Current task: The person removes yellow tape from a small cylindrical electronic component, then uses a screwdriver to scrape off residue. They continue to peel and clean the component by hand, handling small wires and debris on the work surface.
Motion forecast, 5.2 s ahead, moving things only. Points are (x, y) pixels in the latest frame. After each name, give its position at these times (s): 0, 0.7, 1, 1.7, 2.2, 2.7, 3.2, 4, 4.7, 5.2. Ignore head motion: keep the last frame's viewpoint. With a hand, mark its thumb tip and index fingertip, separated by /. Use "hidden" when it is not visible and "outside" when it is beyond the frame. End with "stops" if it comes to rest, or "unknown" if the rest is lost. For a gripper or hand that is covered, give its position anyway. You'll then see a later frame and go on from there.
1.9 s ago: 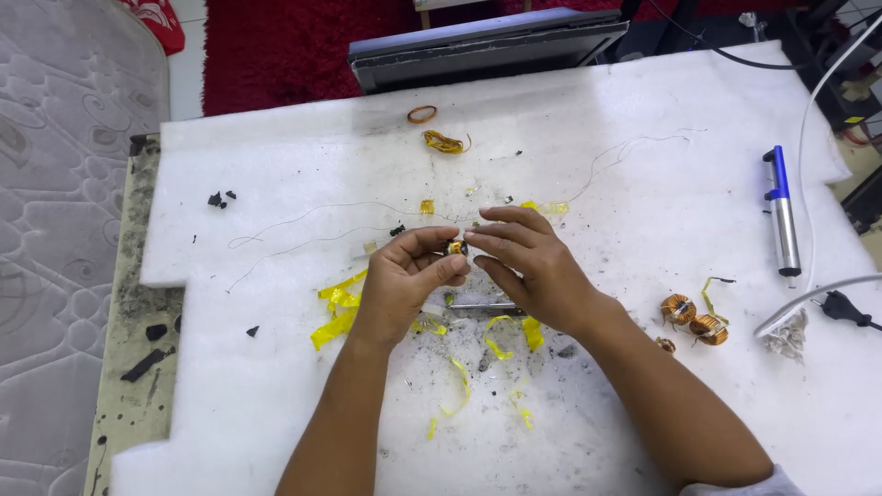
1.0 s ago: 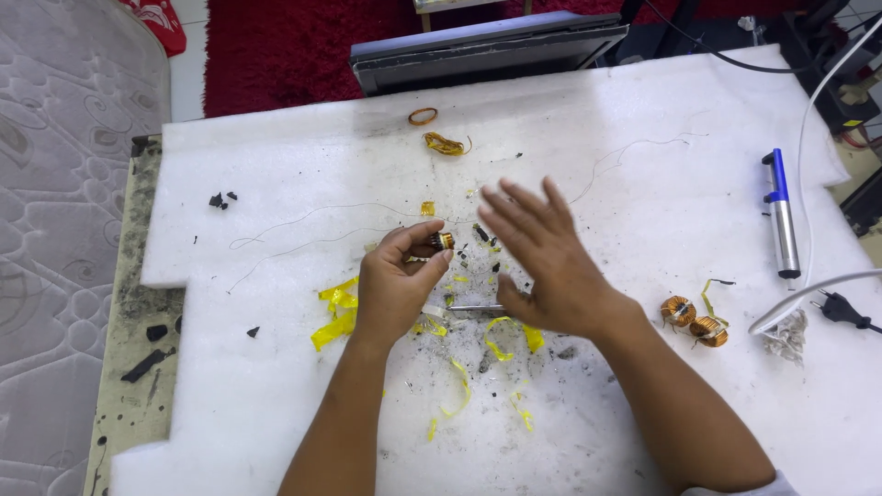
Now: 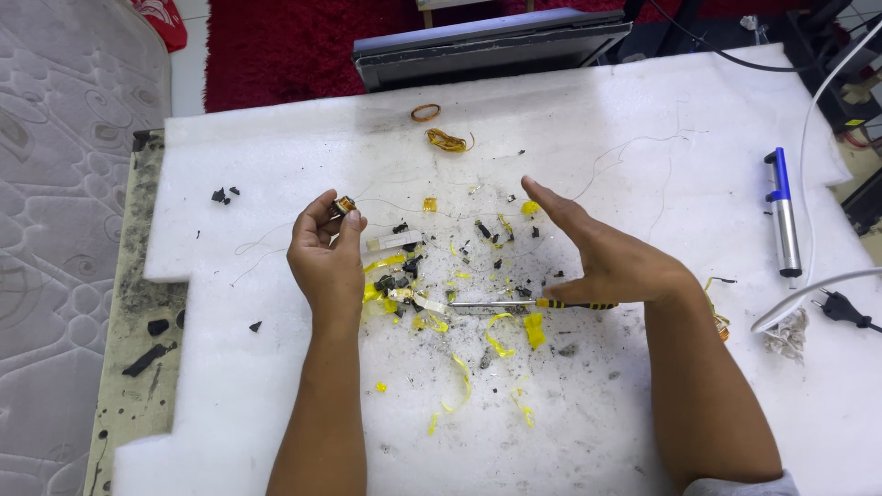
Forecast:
small black transformer bobbin with copper winding: (343, 207) (478, 248) (408, 216) (406, 217) (467, 248) (374, 213) (464, 241) (430, 231) (469, 251) (434, 231)
long thin copper wire: (599, 179) (614, 181) (585, 186) (593, 180) (582, 188) (602, 161) (610, 174) (616, 168) (620, 182) (621, 180)
left hand: (353, 222)/(335, 202) (476, 265)/(471, 231) (412, 231)/(405, 209) (414, 231)/(394, 211) (470, 260)/(464, 232) (379, 222)/(369, 207) (463, 254)/(458, 225) (423, 231)/(417, 227) (475, 265)/(465, 239) (429, 228)/(430, 221)
right hand: (557, 294)/(529, 177) (503, 225)/(503, 223) (579, 173)/(576, 169) (549, 242)/(514, 223) (505, 230)/(497, 222) (610, 161)/(605, 147) (482, 251)/(476, 241) (549, 195)/(543, 191) (490, 256)/(480, 247) (517, 230)/(513, 229)

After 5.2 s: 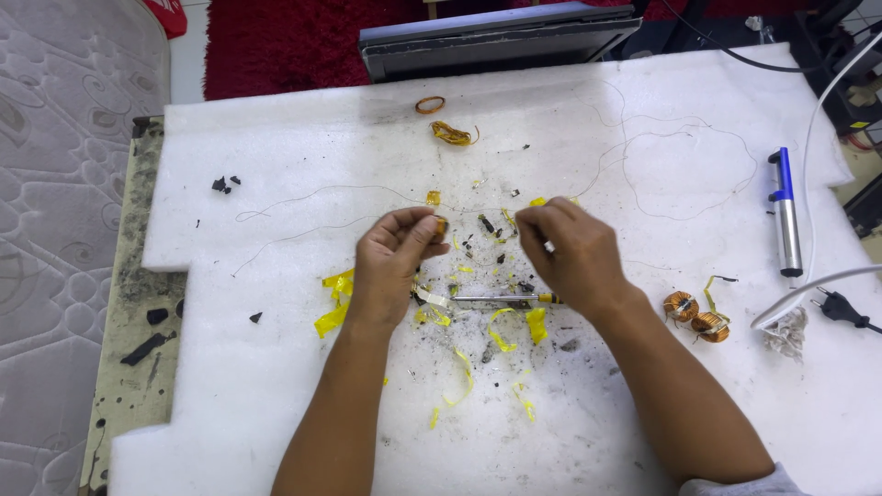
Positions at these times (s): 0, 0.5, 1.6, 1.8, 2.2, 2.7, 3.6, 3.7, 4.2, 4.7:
small black transformer bobbin with copper winding: (437, 225) (423, 214) (369, 201) (423, 214) (361, 199) (475, 240) (375, 194) (415, 207) (412, 203) (477, 245)
long thin copper wire: (627, 176) (647, 179) (616, 153) (638, 173) (638, 173) (635, 182) (651, 177) (651, 177) (651, 177) (636, 176)
left hand: (433, 220)/(433, 214) (410, 214)/(412, 207) (360, 199)/(359, 195) (421, 216)/(414, 208) (370, 209)/(350, 200) (469, 245)/(476, 221) (363, 197)/(364, 188) (408, 209)/(411, 199) (408, 208)/(404, 195) (472, 249)/(474, 233)
right hand: (520, 224)/(516, 224) (554, 201)/(553, 151) (613, 163)/(610, 141) (544, 233)/(534, 166) (539, 251)/(514, 193) (499, 244)/(493, 230) (588, 178)/(595, 134) (527, 244)/(507, 181) (528, 239)/(514, 197) (521, 227)/(515, 221)

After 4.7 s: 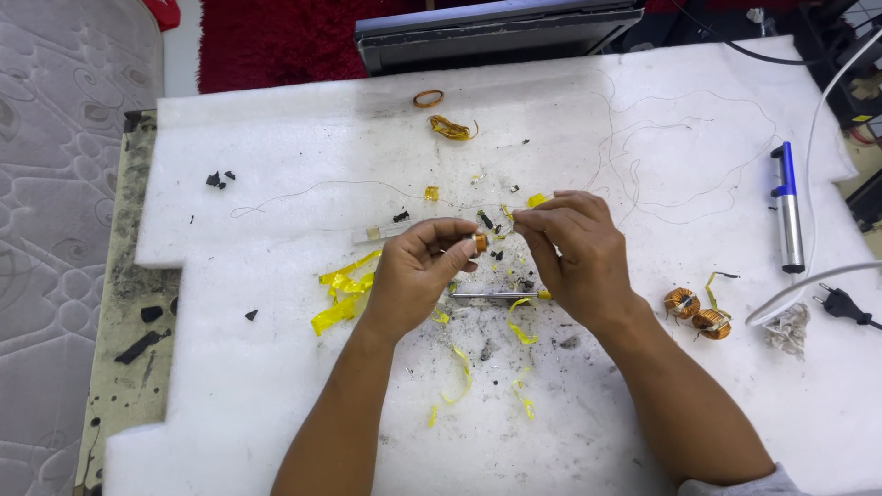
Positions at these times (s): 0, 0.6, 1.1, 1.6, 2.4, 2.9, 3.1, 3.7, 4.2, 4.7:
small black transformer bobbin with copper winding: (477, 242) (359, 196) (469, 233) (423, 214) (376, 193) (472, 240) (449, 229) (333, 193) (406, 202) (466, 230)
long thin copper wire: (641, 172) (634, 159) (645, 181) (644, 174) (685, 174) (646, 175) (647, 169) (640, 156) (643, 164) (643, 164)
left hand: (472, 246)/(475, 229) (348, 193)/(348, 185) (468, 240)/(469, 221) (410, 213)/(420, 203) (369, 199)/(367, 183) (461, 241)/(469, 224) (438, 229)/(444, 217) (320, 195)/(326, 184) (406, 210)/(399, 195) (461, 236)/(462, 213)
right hand: (521, 224)/(516, 218) (657, 148)/(651, 142) (493, 243)/(488, 204) (549, 201)/(540, 198) (600, 186)/(635, 115) (496, 244)/(495, 238) (529, 215)/(529, 213) (668, 144)/(660, 146) (600, 271)/(637, 228) (501, 254)/(501, 201)

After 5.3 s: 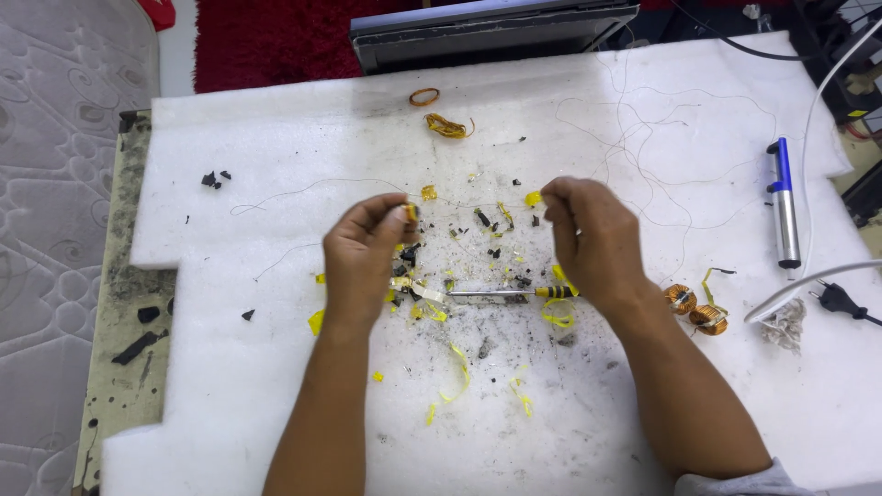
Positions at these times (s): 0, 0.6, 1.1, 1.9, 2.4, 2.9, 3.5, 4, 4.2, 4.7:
small black transformer bobbin with copper winding: (409, 212) (401, 201) (471, 232) (322, 185) (309, 180) (482, 241) (354, 194) (389, 198) (419, 205) (443, 219)
long thin copper wire: (641, 163) (653, 156) (636, 166) (634, 161) (636, 161) (637, 166) (624, 151) (632, 163) stops
left hand: (400, 216)/(407, 205) (393, 206)/(398, 193) (460, 239)/(468, 212) (309, 189)/(307, 178) (318, 191)/(294, 175) (468, 250)/(476, 223) (339, 199)/(348, 184) (387, 204)/(379, 184) (412, 212)/(412, 192) (431, 223)/(439, 201)
right hand: (551, 197)/(545, 191) (600, 200)/(581, 144) (486, 250)/(481, 222) (682, 152)/(669, 107) (583, 291)/(577, 158) (488, 262)/(487, 214) (636, 152)/(628, 149) (618, 215)/(665, 116) (563, 230)/(551, 169) (529, 219)/(521, 213)

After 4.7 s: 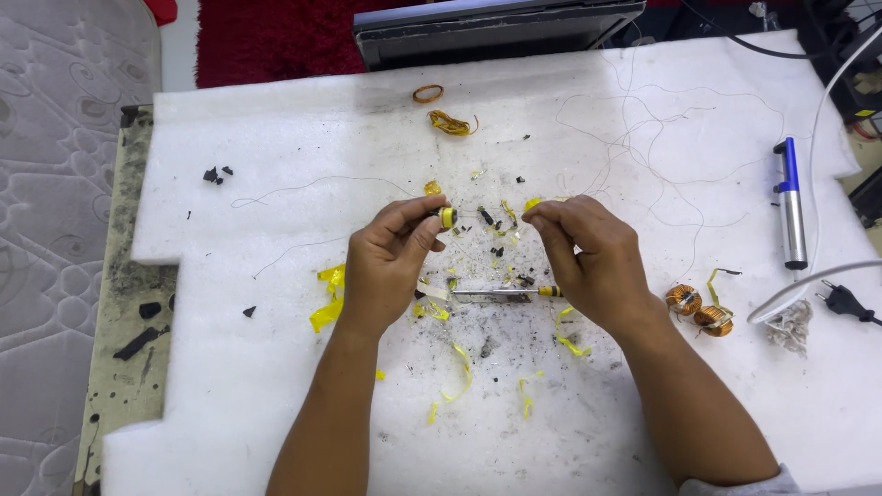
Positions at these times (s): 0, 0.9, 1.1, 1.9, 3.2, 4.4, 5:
small black transformer bobbin with copper winding: (446, 216) (445, 213) (434, 209) (473, 233) (421, 221) (384, 213) (454, 269)
left hand: (434, 221)/(442, 199) (440, 224)/(444, 195) (436, 222)/(432, 186) (467, 243)/(478, 206) (419, 204)/(429, 227) (371, 199)/(397, 208) (461, 264)/(463, 255)
right hand: (533, 217)/(525, 211) (550, 276)/(557, 231) (558, 282)/(578, 216) (481, 257)/(465, 249) (477, 274)/(467, 272) (477, 260)/(467, 260) (532, 207)/(527, 201)

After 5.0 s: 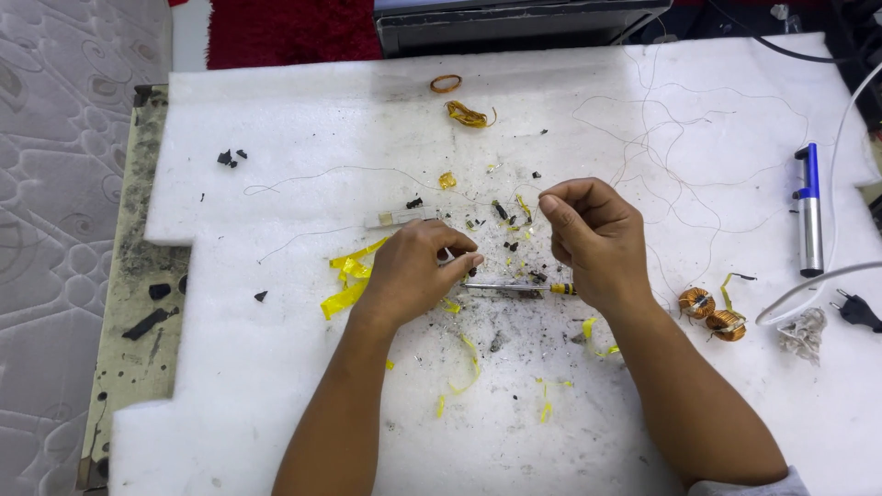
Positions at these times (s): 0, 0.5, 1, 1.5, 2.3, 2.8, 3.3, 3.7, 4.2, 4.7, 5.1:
left hand: (473, 259)/(475, 251) (448, 242)/(446, 236) (262, 267)/(259, 259) (276, 204)/(280, 201) (425, 210)/(433, 210) (491, 238)/(485, 197) (502, 226)/(499, 212) (495, 227)/(484, 212) (467, 219)/(463, 203) (475, 220)/(461, 199) (514, 247)/(507, 223)
right hand: (547, 205)/(543, 199) (544, 202)/(543, 200) (536, 208)/(533, 205) (533, 210)/(533, 206) (604, 216)/(609, 210) (506, 236)/(507, 226) (521, 228)/(525, 222) (499, 241)/(502, 234) (517, 247)/(512, 242) (531, 244)/(515, 238) (494, 285)/(507, 200)

